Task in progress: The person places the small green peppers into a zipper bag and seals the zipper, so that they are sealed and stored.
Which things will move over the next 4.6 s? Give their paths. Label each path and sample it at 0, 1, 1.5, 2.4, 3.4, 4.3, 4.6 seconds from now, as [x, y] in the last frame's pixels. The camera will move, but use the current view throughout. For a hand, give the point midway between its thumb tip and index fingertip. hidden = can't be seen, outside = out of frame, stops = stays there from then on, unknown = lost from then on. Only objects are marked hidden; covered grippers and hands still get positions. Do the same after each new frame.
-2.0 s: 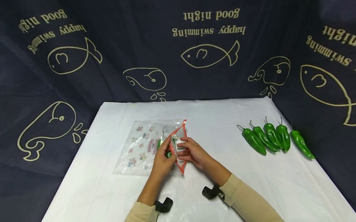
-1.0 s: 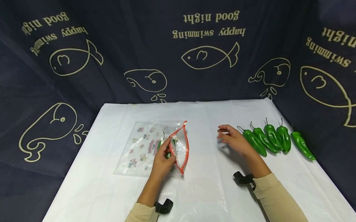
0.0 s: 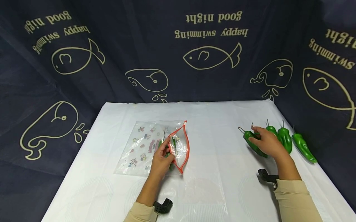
small green pepper: [252, 142] [252, 143] [251, 147] [240, 141] [213, 138] [190, 142] [185, 147]
right hand: [252, 133] [252, 135] [249, 137] [243, 131] [217, 129] [194, 134] [189, 138]

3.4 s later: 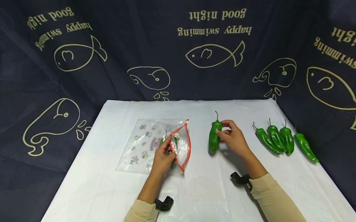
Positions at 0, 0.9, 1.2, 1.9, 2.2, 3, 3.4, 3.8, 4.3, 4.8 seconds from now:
small green pepper: [162, 143] [162, 143] [162, 143] [162, 143] [162, 143] [162, 143] [161, 145] [158, 149] [155, 150] [155, 150]
small green pepper: [175, 145] [175, 145] [175, 145] [175, 145] [175, 145] [173, 147] [171, 150] [168, 144] [167, 142] [166, 141]
small green pepper: [215, 137] [192, 141] [187, 145] [184, 150] [183, 149] [181, 150] [180, 148] [178, 146] stops
right hand: [219, 128] [196, 132] [190, 137] [186, 143] [185, 143] [186, 145] [187, 145] [185, 145] [183, 145] [190, 139]

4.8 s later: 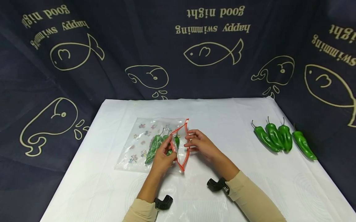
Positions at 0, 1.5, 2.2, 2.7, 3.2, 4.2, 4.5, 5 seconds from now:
small green pepper: [265, 139] [265, 139] [265, 139] [261, 133] stops
right hand: [189, 138] [243, 125] [259, 128] [261, 130] stops

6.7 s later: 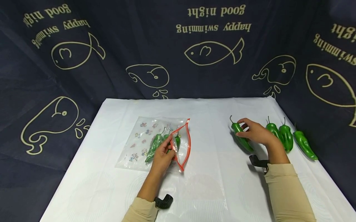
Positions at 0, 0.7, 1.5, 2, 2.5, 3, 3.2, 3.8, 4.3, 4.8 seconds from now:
small green pepper: [177, 143] [177, 143] [177, 143] [177, 143] [177, 143] [176, 143] [175, 143] [171, 147] stops
small green pepper: [241, 137] [222, 140] [201, 140] [191, 140] [184, 145] [182, 147] stops
right hand: [238, 129] [219, 133] [202, 132] [194, 132] [186, 137] [184, 140] stops

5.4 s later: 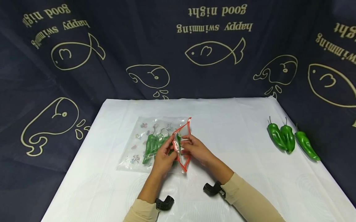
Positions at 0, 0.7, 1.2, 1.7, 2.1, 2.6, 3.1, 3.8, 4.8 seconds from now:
small green pepper: [276, 136] [276, 136] [276, 136] [276, 136] [276, 136] [278, 135] [275, 131] [273, 133] [248, 137]
right hand: [182, 142] [187, 140] [213, 128] [245, 126] [265, 125] [277, 128] [275, 130] [274, 131] [248, 126]

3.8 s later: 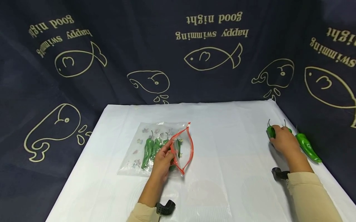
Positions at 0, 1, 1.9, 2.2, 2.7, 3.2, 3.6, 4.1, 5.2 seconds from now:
small green pepper: [271, 134] [246, 138] [222, 139] [213, 140] [197, 142] [187, 147] [185, 152] stops
right hand: [274, 134] [248, 129] [223, 129] [216, 130] [199, 133] [191, 137] [187, 143] stops

